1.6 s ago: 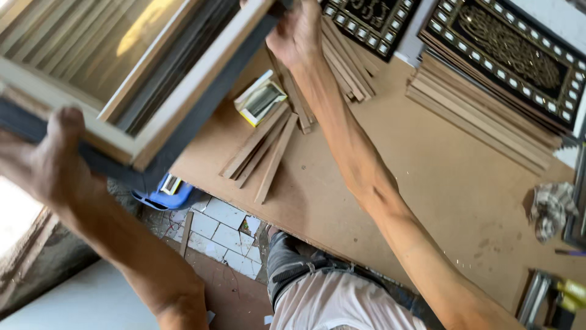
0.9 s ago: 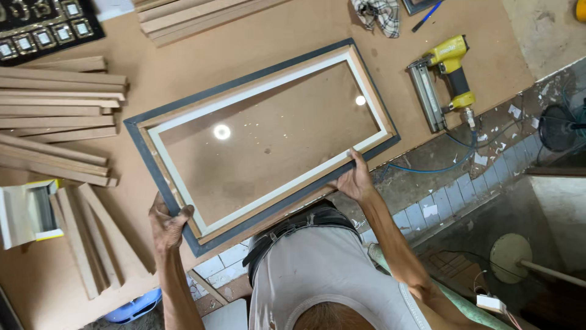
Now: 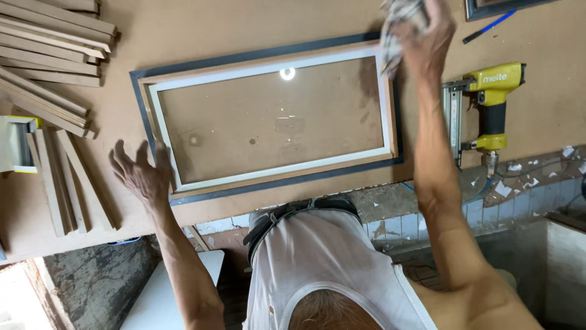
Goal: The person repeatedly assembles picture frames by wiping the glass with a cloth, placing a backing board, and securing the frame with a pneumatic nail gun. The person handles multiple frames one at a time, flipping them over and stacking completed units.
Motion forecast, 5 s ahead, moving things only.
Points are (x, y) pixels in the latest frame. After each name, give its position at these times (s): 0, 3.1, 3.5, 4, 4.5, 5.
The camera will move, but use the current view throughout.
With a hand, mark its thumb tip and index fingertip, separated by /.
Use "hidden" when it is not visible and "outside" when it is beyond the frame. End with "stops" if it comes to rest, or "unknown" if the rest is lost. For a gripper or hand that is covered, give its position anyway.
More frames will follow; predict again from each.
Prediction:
plaid cloth: (401, 32) (191, 117) (367, 101) (224, 159) (363, 141) (243, 114)
left hand: (164, 144)/(149, 138) (150, 101)/(146, 79) (151, 104)/(146, 87) (149, 109)/(146, 89) (153, 110)/(143, 95) (154, 104)/(145, 89)
right hand: (390, 17)/outside (182, 135)/(168, 105) (334, 111)/(349, 79) (198, 176)/(215, 142) (341, 147)/(376, 126) (246, 142)/(239, 99)

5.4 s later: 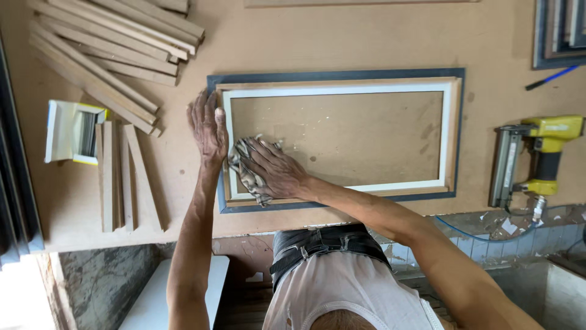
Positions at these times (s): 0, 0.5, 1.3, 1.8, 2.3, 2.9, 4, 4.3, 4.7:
plaid cloth: (255, 168) (527, 56) (547, 46) stops
backing board with black and gold calligraphy front: hidden hidden outside outside outside (356, 21) (339, 127) (333, 131) (329, 138)
left hand: (221, 107)/(213, 90) (221, 103)/(208, 86) outside unknown
right hand: (252, 191)/(244, 155) (509, 67)/(535, 36) outside outside outside (547, 35)/(510, 37) (438, 153)/(454, 132) (434, 154)/(454, 134) (435, 197)/(453, 170)

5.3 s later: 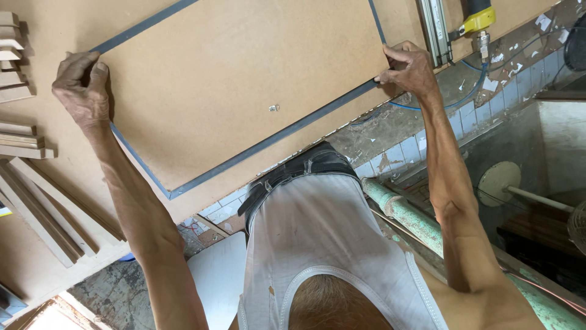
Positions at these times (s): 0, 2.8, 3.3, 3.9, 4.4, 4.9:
backing board with black and gold calligraphy front: (243, 78) hidden (244, 82) (230, 86) (238, 80) (228, 79)
yellow pneumatic nail gun: (461, 18) (434, 53) (424, 18) outside outside outside
right hand: (375, 80)/(385, 46) (453, 59)/(448, 34) (443, 26)/outside outside outside (347, 0)/outside

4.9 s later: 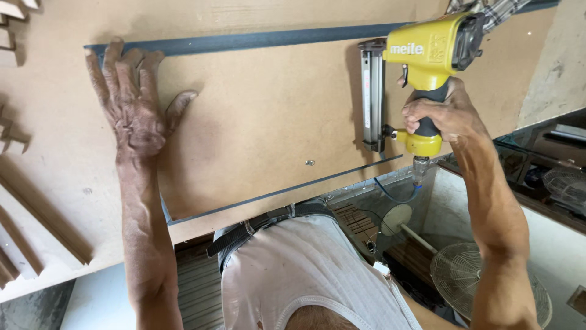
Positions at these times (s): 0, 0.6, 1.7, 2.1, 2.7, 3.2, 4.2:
backing board with black and gold calligraphy front: (266, 119) (265, 116) (238, 121) (228, 134) (228, 136) (224, 140) (232, 149)
yellow pneumatic nail gun: (423, 78) (378, 72) (249, 59) (235, 76) (179, 104) (205, 140) (287, 191)
left hand: (196, 95)/(156, 59) (202, 95)/(165, 58) (219, 86)/(181, 41) (196, 99)/(133, 60) (187, 134)/(158, 117) (195, 165)/(163, 151) (209, 199)/(184, 182)
right hand: (406, 112)/(402, 85) (370, 108)/(362, 81) (268, 106)/(254, 75) (263, 125)/(244, 91) (226, 142)/(201, 110) (245, 175)/(222, 143) (305, 216)/(304, 209)

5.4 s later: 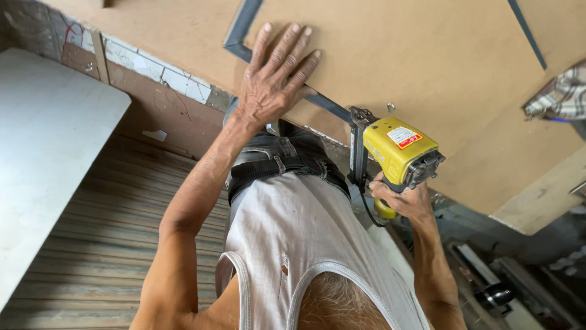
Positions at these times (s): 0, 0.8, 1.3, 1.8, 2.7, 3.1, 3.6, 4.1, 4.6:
dark-edged picture frame with glass: (394, 60) (394, 60) (394, 60) (394, 60) (404, 87) (490, 129) outside outside outside
plaid cloth: (560, 94) (560, 94) (560, 94) (560, 94) (560, 94) (560, 94) (560, 94) (540, 76) (565, 90)
backing board with black and gold calligraphy front: (394, 60) (380, 64) (363, 70) (368, 67) (397, 81) (483, 123) outside outside outside
yellow pneumatic nail gun: (396, 156) (426, 189) (439, 204) (472, 200) (510, 163) stops
left hand: (314, 92)/(321, 53) (350, 124)/(373, 94) (382, 147)/(413, 139) (383, 142)/(407, 133) outside outside (510, 89)/(538, 72) (509, 73)/(521, 63) (497, 112)/(544, 80)
right hand: (372, 185)/(376, 182) (395, 210)/(401, 191) (406, 218)/(415, 201) (439, 208)/(445, 191) (432, 148)/(429, 149) (404, 199)/(402, 203) (585, 168)/(584, 170) outside (545, 117)/(542, 114)

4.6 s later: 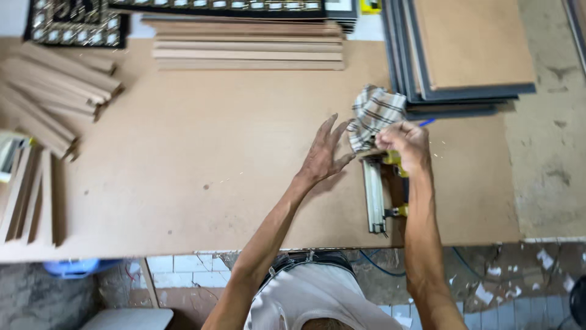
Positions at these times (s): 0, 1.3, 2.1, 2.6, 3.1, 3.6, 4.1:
plaid cloth: (375, 116) (375, 116) (375, 116) (338, 148) (309, 174) (319, 178) (183, 183)
dark-edged picture frame with glass: hidden outside (209, 189) (235, 183) (240, 180) (234, 183) (239, 183)
left hand: (348, 156)/(341, 122) outside (124, 218)/(129, 199) (129, 200)/(125, 195) (133, 171)/(126, 168) (147, 164)/(135, 153) (141, 159)/(137, 149)
right hand: (387, 133)/(387, 132) outside (281, 223)/(280, 219) unknown

